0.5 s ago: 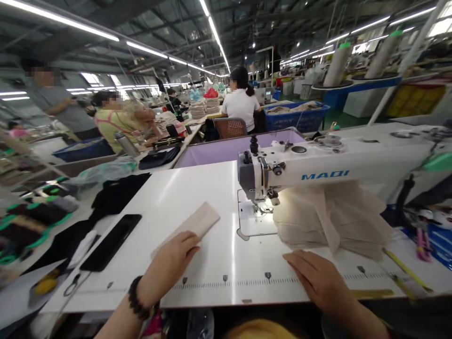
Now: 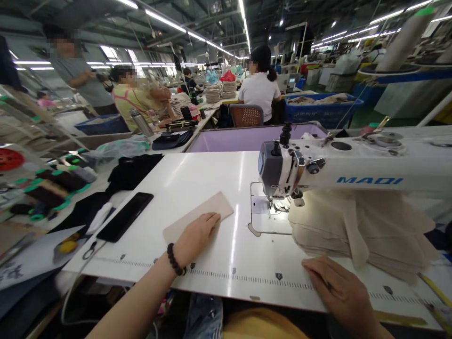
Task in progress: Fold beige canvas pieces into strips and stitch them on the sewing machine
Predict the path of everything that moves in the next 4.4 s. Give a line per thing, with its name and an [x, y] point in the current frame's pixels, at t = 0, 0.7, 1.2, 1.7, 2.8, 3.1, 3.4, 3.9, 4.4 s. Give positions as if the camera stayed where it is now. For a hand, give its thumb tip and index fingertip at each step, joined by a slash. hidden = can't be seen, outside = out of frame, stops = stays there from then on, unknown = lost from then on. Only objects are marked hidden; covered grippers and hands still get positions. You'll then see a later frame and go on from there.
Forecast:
beige canvas piece: [199, 220] [203, 249] [221, 240] [233, 222] [242, 215] [242, 214] [243, 213] [243, 211] [243, 202]
left hand: [213, 226]/[221, 217] [202, 219]/[212, 203] [238, 200]/[234, 211] [263, 251]/[262, 237] [271, 231]/[269, 216] [271, 231]/[269, 216] [271, 230]/[269, 215] [270, 232]/[270, 237] unknown
right hand: [311, 270]/[303, 266] [253, 222]/[247, 215] [252, 225]/[257, 230] [288, 223]/[284, 227] [277, 222]/[275, 221] [278, 222]/[276, 221] [277, 222]/[276, 222] [277, 229]/[279, 233] [276, 221]/[276, 220]

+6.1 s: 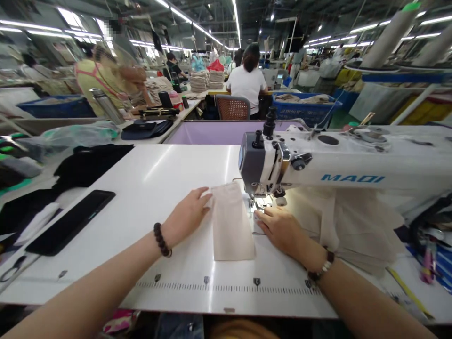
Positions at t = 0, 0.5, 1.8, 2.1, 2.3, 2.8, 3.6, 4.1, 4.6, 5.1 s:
beige canvas piece: [231, 219] [237, 205] [240, 199] [239, 197] [239, 194] [236, 183] [233, 185] [215, 219] [216, 223] [218, 205]
left hand: [213, 209]/[218, 198] [249, 220]/[250, 212] [248, 222]/[246, 223] [249, 225]/[249, 229] [249, 218]/[247, 224] [249, 207]/[250, 209] [250, 210]/[249, 211] [253, 240]/[251, 237] [252, 234]/[253, 242] [249, 217]/[255, 218]
right hand: [258, 221]/[256, 218] [257, 228]/[257, 227] [256, 230]/[255, 229] [256, 230]/[254, 228] [256, 227]/[254, 223] [254, 221]/[253, 212] [255, 222]/[254, 213] [257, 229]/[257, 228] [257, 239]/[258, 237] [254, 225]/[253, 215]

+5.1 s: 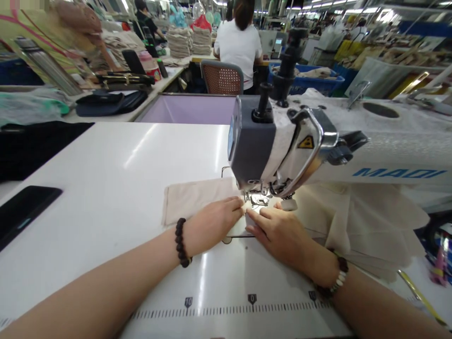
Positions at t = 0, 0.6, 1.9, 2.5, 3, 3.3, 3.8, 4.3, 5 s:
beige canvas piece: [205, 199] [207, 189] [189, 140] stops
beige canvas piece: hidden hidden [364, 220] outside [202, 318] [216, 317] [204, 272] [207, 260] [204, 260]
left hand: [242, 217]/[249, 217] [241, 205]/[244, 204] [263, 269]/[281, 250] [197, 325]/[211, 334] outside outside/[149, 333] [162, 285]/[171, 280] [167, 260]/[160, 280] [158, 269]/[168, 249]
right hand: [248, 226]/[247, 213] [248, 225]/[246, 208] outside/[436, 208] unknown

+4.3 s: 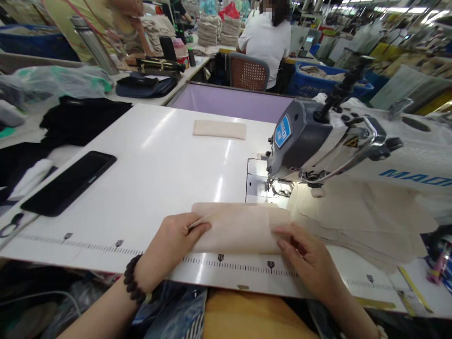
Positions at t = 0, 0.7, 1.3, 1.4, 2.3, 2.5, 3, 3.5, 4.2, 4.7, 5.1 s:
beige canvas piece: [239, 228] [236, 227] [238, 229] [239, 228] [235, 228] [234, 227] [233, 227] [237, 227] [237, 224] [240, 226] [258, 188]
left hand: [208, 222]/[200, 236] [202, 227]/[205, 215] [199, 226]/[205, 219] [199, 225]/[205, 218] [201, 222]/[205, 216] [203, 220]/[204, 215] [203, 221]/[202, 215] [207, 223]/[215, 213] [240, 244]/[237, 212] [229, 242]/[237, 227] [259, 199]/[260, 185]
right hand: [282, 238]/[276, 227] [276, 231]/[268, 221] [273, 233]/[269, 221] [272, 233]/[268, 221] [271, 229]/[266, 219] [273, 228]/[266, 219] [272, 228]/[264, 217] [272, 229]/[273, 214] [244, 242]/[239, 218] [253, 238]/[249, 214] [279, 212]/[269, 208]

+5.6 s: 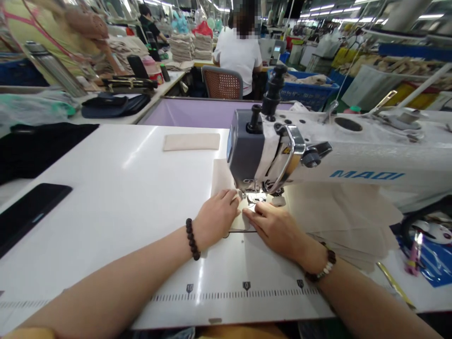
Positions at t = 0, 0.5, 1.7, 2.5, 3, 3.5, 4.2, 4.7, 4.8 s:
beige canvas piece: [229, 194] [228, 192] [227, 181] [225, 173] [224, 175] [201, 216] [204, 211] [203, 191] [203, 189]
left hand: [240, 210]/[239, 202] [239, 209]/[239, 202] [241, 210]/[238, 216] [239, 202]/[241, 202] [239, 205]/[240, 202] [240, 238]/[235, 229] [239, 230]/[247, 226] [238, 206]/[244, 208] [237, 202]/[242, 205]
right hand: [251, 218]/[246, 215] [250, 219]/[246, 215] [250, 216]/[246, 212] [250, 215]/[248, 213] [249, 215]/[246, 213] [251, 220]/[249, 221] [249, 228]/[250, 228] [249, 216]/[248, 212] [249, 216]/[248, 213]

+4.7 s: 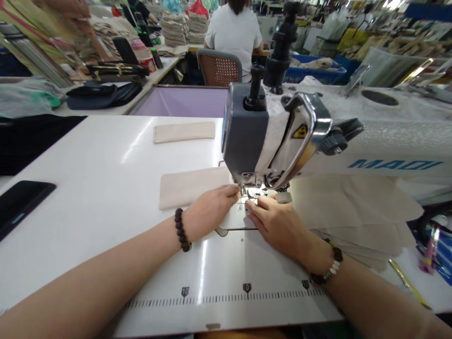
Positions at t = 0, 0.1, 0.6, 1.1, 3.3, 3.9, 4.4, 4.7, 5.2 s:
beige canvas piece: [198, 186] [199, 184] [202, 177] [204, 213] [224, 173] [212, 169] [197, 216] stops
left hand: [237, 202]/[244, 203] [236, 198]/[242, 200] [225, 191]/[230, 188] [175, 194]/[179, 171] [239, 206]/[237, 211] [237, 202]/[236, 200] [245, 223]/[234, 221] [244, 239]/[241, 238] [243, 235]/[246, 235]
right hand: [249, 213]/[248, 208] [249, 213]/[248, 209] [250, 212]/[249, 210] [250, 213]/[249, 210] [249, 212]/[245, 207] [250, 211]/[246, 208] [251, 214]/[247, 214] [249, 232]/[250, 231] [248, 235]/[249, 231]

